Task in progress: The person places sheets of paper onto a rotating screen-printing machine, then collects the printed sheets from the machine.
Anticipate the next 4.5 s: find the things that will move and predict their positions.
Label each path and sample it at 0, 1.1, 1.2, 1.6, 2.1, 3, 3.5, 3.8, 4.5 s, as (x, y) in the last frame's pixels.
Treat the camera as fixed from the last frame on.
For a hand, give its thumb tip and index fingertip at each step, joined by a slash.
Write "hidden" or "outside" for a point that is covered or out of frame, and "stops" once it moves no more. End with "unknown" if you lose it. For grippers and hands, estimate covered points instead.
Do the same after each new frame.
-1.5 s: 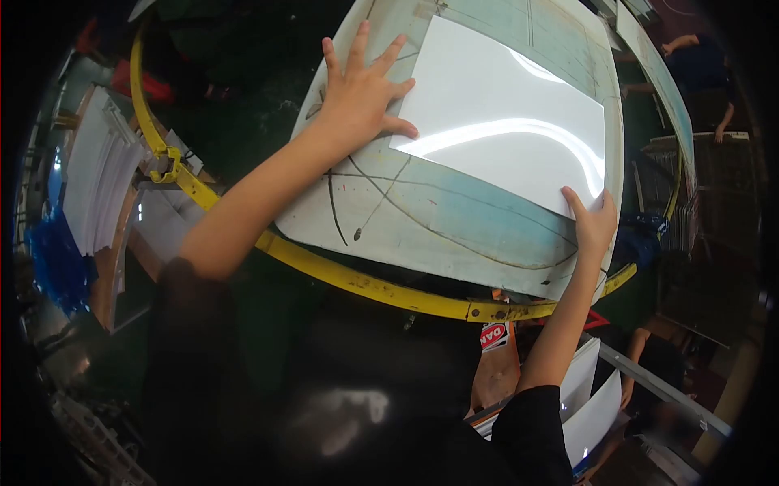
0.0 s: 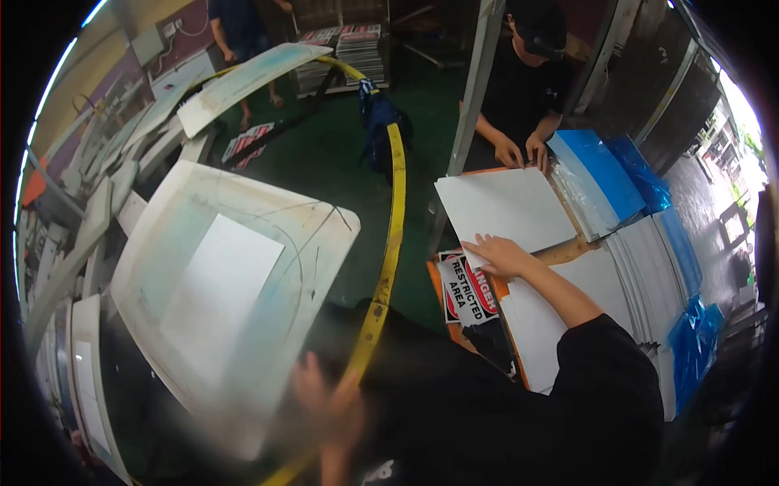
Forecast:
glossy white sheet: (505, 209) (395, 278) (354, 291) (239, 274) (175, 312) (186, 327) stops
left hand: (349, 394)/(354, 375) (362, 378)/(357, 351) (334, 385)/(328, 361) (232, 362)/(225, 339) (195, 364)/(184, 361) (209, 372)/(193, 369) stops
right hand: (485, 269)/(467, 241) (438, 353)/(482, 297) (428, 315)/(494, 267) (379, 249)/(383, 201) (244, 253)/(231, 222) (248, 271)/(227, 244) (249, 271)/(228, 246) (253, 271)/(233, 245) (259, 273)/(246, 256)

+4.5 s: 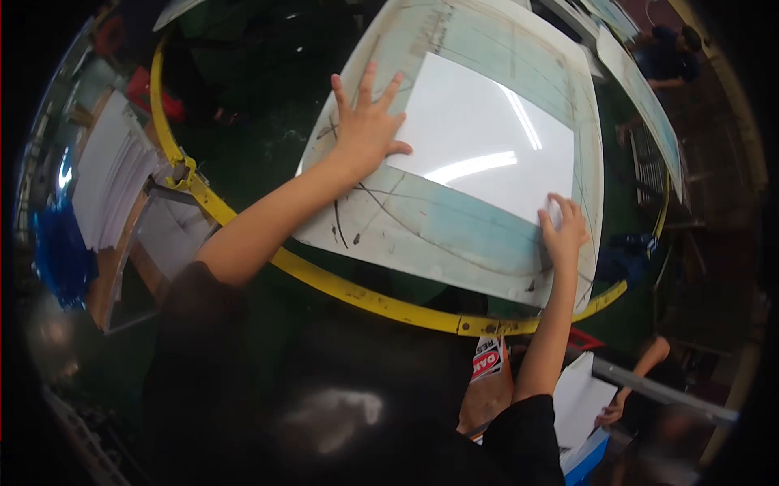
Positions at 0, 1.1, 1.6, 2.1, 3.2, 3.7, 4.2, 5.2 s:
glossy white sheet: (487, 136) (576, 224) (576, 224) (576, 224) (576, 224) hidden hidden hidden
glossy white sheet: (584, 407) (578, 422) (580, 431) (582, 430) outside (648, 361) (548, 134) (503, 132)
left hand: (405, 152)/(401, 121) (468, 356)/(484, 333) (499, 435)/(516, 427) (496, 455)/(511, 451) (531, 467)/(568, 462) (497, 339)/(520, 302) (424, 140)/(423, 110) (400, 164)/(397, 126)
right hand: (541, 214)/(556, 195) (525, 425)/(561, 402) (531, 430)/(548, 427) (551, 419)/(571, 420) outside (606, 371)/(645, 371) (573, 219)/(590, 214) (551, 209)/(584, 206)

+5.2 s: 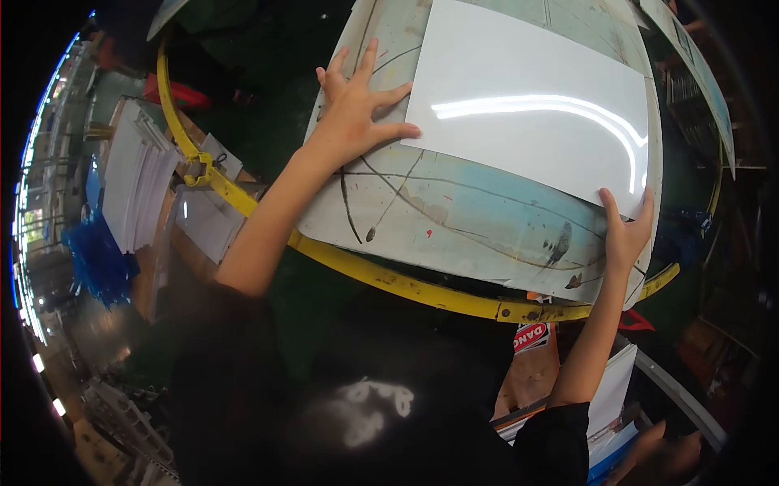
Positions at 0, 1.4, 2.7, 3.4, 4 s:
glossy white sheet: (536, 103) (479, 84) (234, 355) stops
glossy white sheet: (611, 391) (611, 391) (595, 406) (618, 459) (604, 151)
left hand: (417, 140)/(409, 93) (409, 131)/(408, 89) (441, 403)/(454, 417) (507, 474)/(530, 460) (491, 177)/(495, 110)
right hand: (606, 190)/(643, 186) (594, 193)/(628, 187) (565, 423)/(587, 416) (499, 477)/(552, 485) (644, 259)/(677, 268)

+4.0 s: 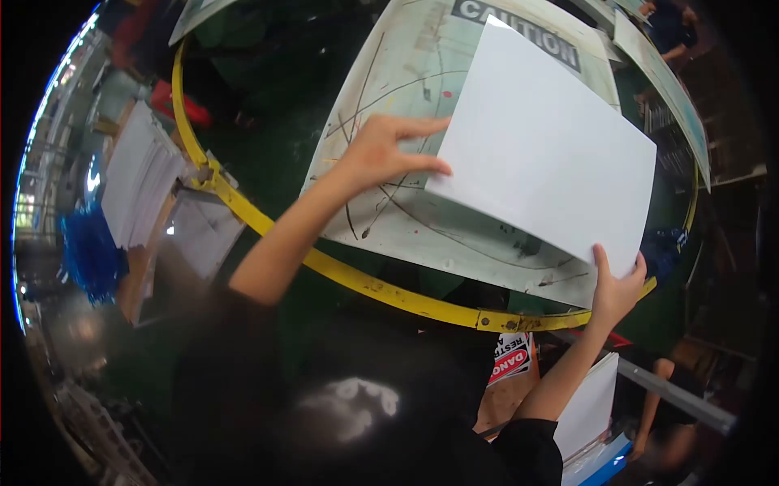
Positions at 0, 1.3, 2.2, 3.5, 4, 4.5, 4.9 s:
glossy white sheet: (548, 152) (490, 128) (492, 127) (501, 127) stops
glossy white sheet: (588, 407) (588, 407) (588, 407) (590, 428) (617, 482) (612, 389) (608, 368)
left hand: (444, 168)/(449, 121) (394, 154)/(396, 114) (395, 150)/(403, 113) (457, 392)/(478, 390) (486, 447)/(515, 431) (489, 448)/(487, 437) (499, 416)/(530, 389)
right hand: (600, 247)/(637, 254) (555, 192)/(597, 198) (550, 195)/(563, 183) (551, 423)/(568, 417) outside (508, 439)/(522, 442) (588, 422)/(611, 408)

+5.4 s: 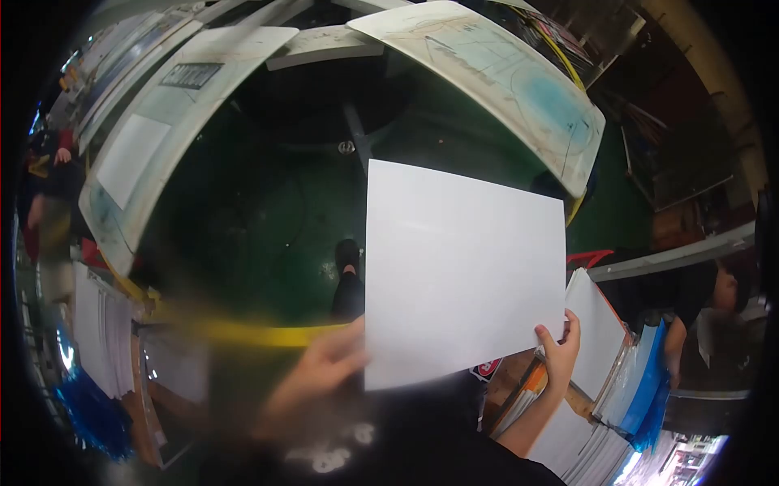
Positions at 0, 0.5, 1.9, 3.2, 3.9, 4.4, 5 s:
glossy white sheet: (465, 273) (365, 179) (268, 162) (270, 158) (333, 176) stops
glossy white sheet: (593, 330) (593, 330) (593, 330) (593, 330) (593, 330) (586, 335) (652, 371)
left hand: (371, 354)/(375, 310) (316, 282)/(301, 225) (269, 211)/(253, 174) (268, 214)/(256, 184) (329, 313)/(333, 297) (386, 348)/(387, 340) (526, 432)/(542, 398)
right hand: (538, 328)/(562, 312) (503, 259)/(541, 236) (411, 180)/(456, 150) (412, 183)/(427, 158) (532, 350)/(563, 319) (543, 358)/(568, 333) (603, 407)/(616, 402)

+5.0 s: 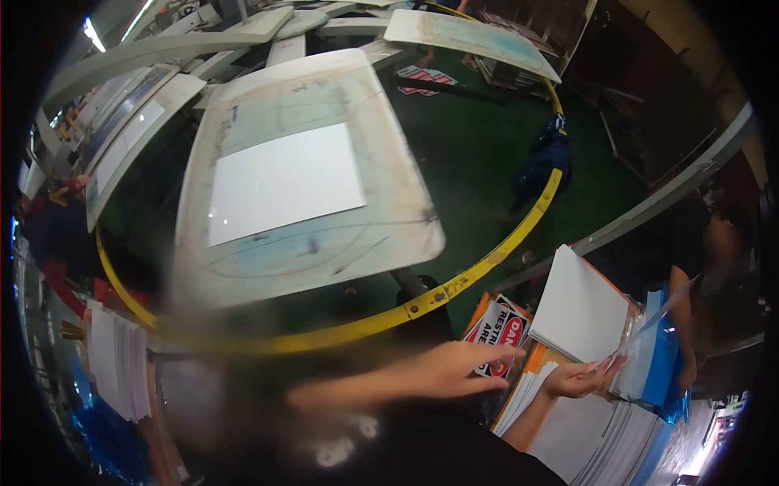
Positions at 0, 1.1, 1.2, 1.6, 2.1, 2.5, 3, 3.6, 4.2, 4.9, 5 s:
glossy white sheet: (651, 322) (468, 232) (442, 223) (333, 170) (308, 163) (300, 170) (308, 173) (305, 174) (340, 171) stops
left hand: (503, 389)/(517, 355) (349, 281)/(364, 273) (329, 270)/(336, 262) (265, 228)/(249, 206) (262, 221)/(243, 189) (265, 224)/(247, 193) (265, 224)/(247, 193) (264, 221)/(248, 196) (334, 287)/(343, 259) (433, 349)/(455, 333) (433, 356)/(454, 347)
right hand: (600, 365)/(612, 356) (555, 304)/(592, 286) (539, 292)/(577, 276) (453, 210)/(476, 183) (375, 173)/(412, 142) unknown

